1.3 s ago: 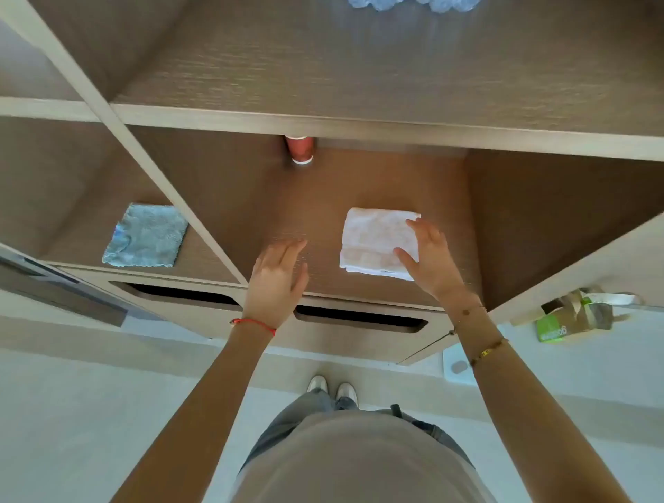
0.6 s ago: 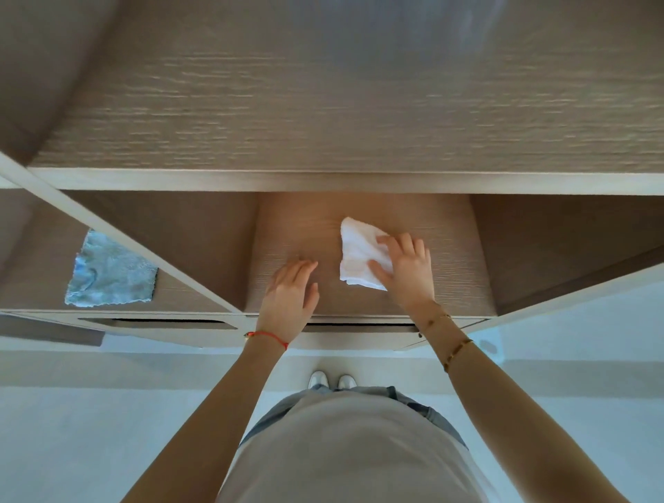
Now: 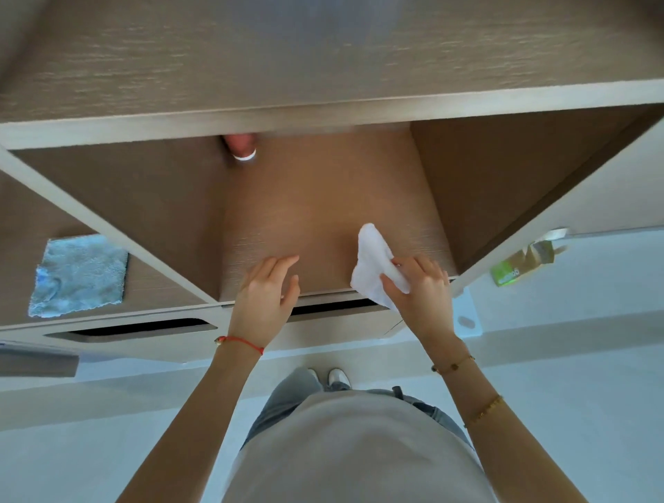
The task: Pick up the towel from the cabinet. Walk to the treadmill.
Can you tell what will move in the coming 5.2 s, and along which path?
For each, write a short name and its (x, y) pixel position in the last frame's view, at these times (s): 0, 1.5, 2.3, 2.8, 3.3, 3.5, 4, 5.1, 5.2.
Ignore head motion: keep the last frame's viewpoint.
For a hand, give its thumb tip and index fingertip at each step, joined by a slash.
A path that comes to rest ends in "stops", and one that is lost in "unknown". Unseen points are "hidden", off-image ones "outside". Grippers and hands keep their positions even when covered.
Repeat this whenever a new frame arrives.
white towel: (378, 270) outside hidden hidden hidden hidden hidden hidden hidden
left hand: (290, 278)/(295, 262) outside unknown
right hand: (391, 278)/(397, 272) outside unknown

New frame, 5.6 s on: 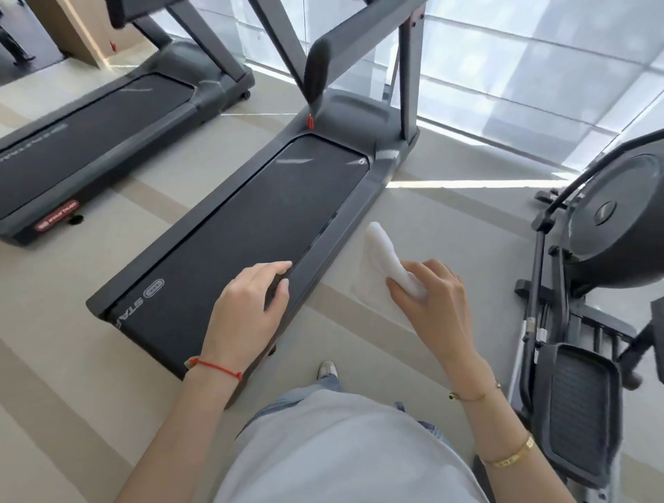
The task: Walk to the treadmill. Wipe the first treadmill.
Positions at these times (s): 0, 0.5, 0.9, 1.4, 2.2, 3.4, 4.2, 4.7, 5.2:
white towel: (382, 272) (384, 135) (378, 47) (338, 24) (342, 30) (347, 33) (345, 33) (364, 19) (367, 17)
left hand: (281, 283)/(287, 267) (322, 140)/(324, 130) (331, 71)/(326, 63) (324, 42)/(314, 38) (319, 42)/(313, 41) (318, 53)/(306, 48) (319, 46)/(309, 46) (323, 39)/(319, 42) (322, 40)/(320, 42)
right hand: (395, 283)/(397, 271) (397, 142)/(398, 135) (389, 44)/(386, 39) (341, 18)/(330, 2) (334, 22)/(322, 25) (337, 37)/(322, 34) (335, 32)/(323, 35) (351, 12)/(347, 22) (353, 5)/(359, 20)

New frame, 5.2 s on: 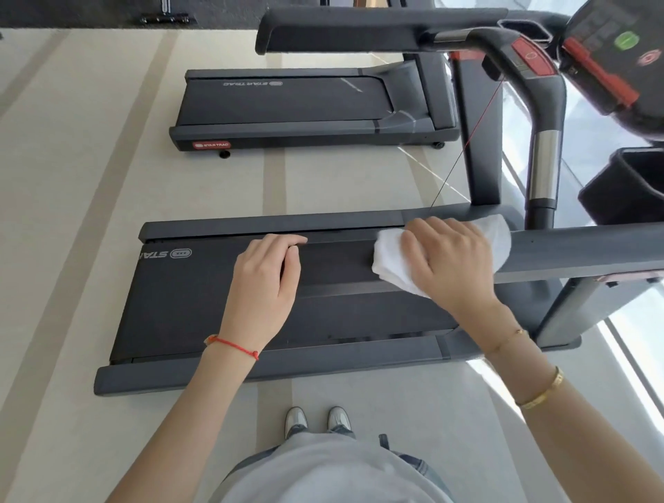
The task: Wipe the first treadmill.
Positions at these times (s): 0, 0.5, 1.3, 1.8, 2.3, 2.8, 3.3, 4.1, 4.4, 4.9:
white towel: (436, 256) (436, 255) (419, 257) (401, 258) (374, 260) (404, 256) (465, 254) (497, 253) (542, 247) (490, 253)
left hand: (289, 249)/(303, 243) (288, 249)/(302, 243) (288, 250)/(301, 239) (266, 270)/(265, 240) (248, 279)/(252, 245) (257, 272)/(259, 244) (348, 246)/(351, 244) (414, 236)/(414, 239) (413, 237)/(414, 239) (352, 249)/(353, 241)
right hand: (419, 226)/(423, 247) (418, 223)/(426, 248) (395, 237)/(399, 239) (376, 236)/(384, 242) (348, 233)/(360, 242) (388, 226)/(392, 250) (451, 232)/(447, 237) (478, 230)/(479, 243) (525, 220)/(528, 244) (459, 227)/(464, 240)

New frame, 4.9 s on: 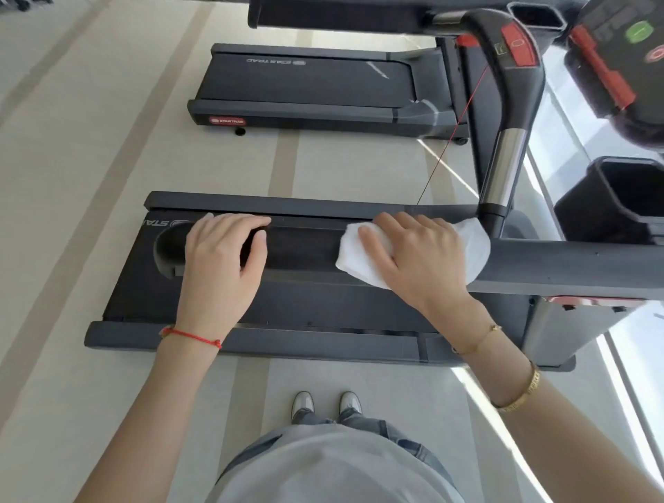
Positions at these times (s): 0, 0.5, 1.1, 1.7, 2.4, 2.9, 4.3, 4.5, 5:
white towel: (409, 254) (362, 249) (290, 245) (267, 249) (345, 249) (331, 248) (630, 268) (641, 266) (622, 262)
left hand: (257, 233)/(265, 224) (199, 227)/(212, 217) (185, 228)/(203, 215) (186, 228)/(203, 216) (186, 228)/(203, 217) (188, 227)/(205, 217) (527, 237)/(522, 245) (538, 237)/(528, 245) (535, 235)/(525, 244)
right hand: (373, 222)/(390, 238) (330, 217)/(352, 238) (255, 216)/(284, 235) (230, 228)/(252, 221) (326, 219)/(339, 235) (312, 216)/(328, 237) (607, 260)/(598, 238) (621, 247)/(606, 240) (596, 242)/(583, 242)

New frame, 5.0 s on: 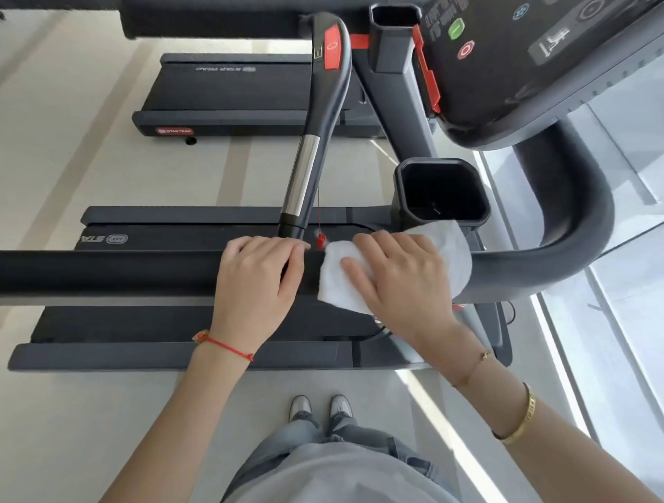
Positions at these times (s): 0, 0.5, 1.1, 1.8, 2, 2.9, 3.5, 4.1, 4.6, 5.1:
white towel: (390, 268) (375, 270) (345, 270) (129, 269) (149, 270) (16, 268) (176, 273) (408, 273) (463, 220) (417, 173)
left hand: (292, 244)/(302, 253) (289, 250)/(297, 253) (242, 251)/(256, 248) (25, 256)/(58, 248) outside/(14, 247) outside (61, 259)/(82, 249) (317, 256)/(322, 249) (373, 224)/(371, 220) (387, 182)/(382, 177)
right hand: (352, 249)/(366, 247) (336, 254)/(349, 243) (306, 254)/(325, 246) (83, 250)/(119, 245) (112, 248)/(147, 244) outside/(26, 256) (136, 262)/(174, 240) (374, 266)/(394, 240) (483, 205)/(471, 192) (412, 158)/(404, 150)

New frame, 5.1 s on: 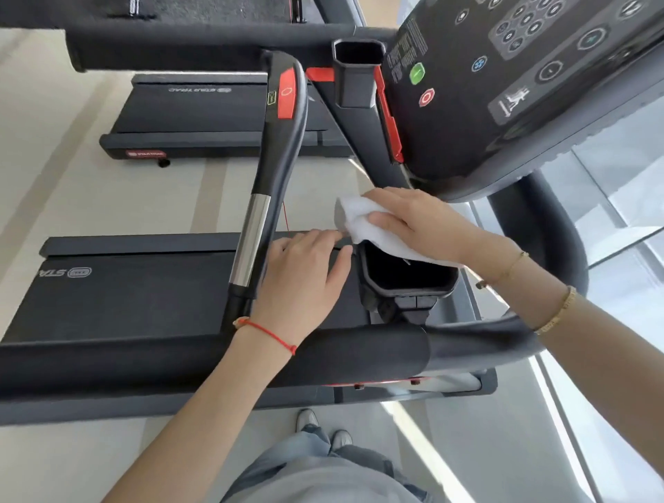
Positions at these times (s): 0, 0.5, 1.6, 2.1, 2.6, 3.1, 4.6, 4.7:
white towel: (380, 230) (382, 240) (430, 257) (420, 252) (383, 245) (386, 245) (391, 245) (405, 247)
left hand: (345, 246)/(342, 237) (364, 243)/(352, 246) (365, 246)/(363, 227) (365, 246)/(360, 225) (364, 245)/(358, 240) (364, 245)/(359, 234) (372, 245)/(360, 220) (372, 245)/(361, 218)
right hand: (373, 216)/(366, 204) (378, 225)/(363, 206) (425, 247)/(432, 222) (426, 246)/(425, 205) (373, 224)/(353, 208) (384, 226)/(354, 202) (386, 223)/(365, 203) (408, 229)/(387, 202)

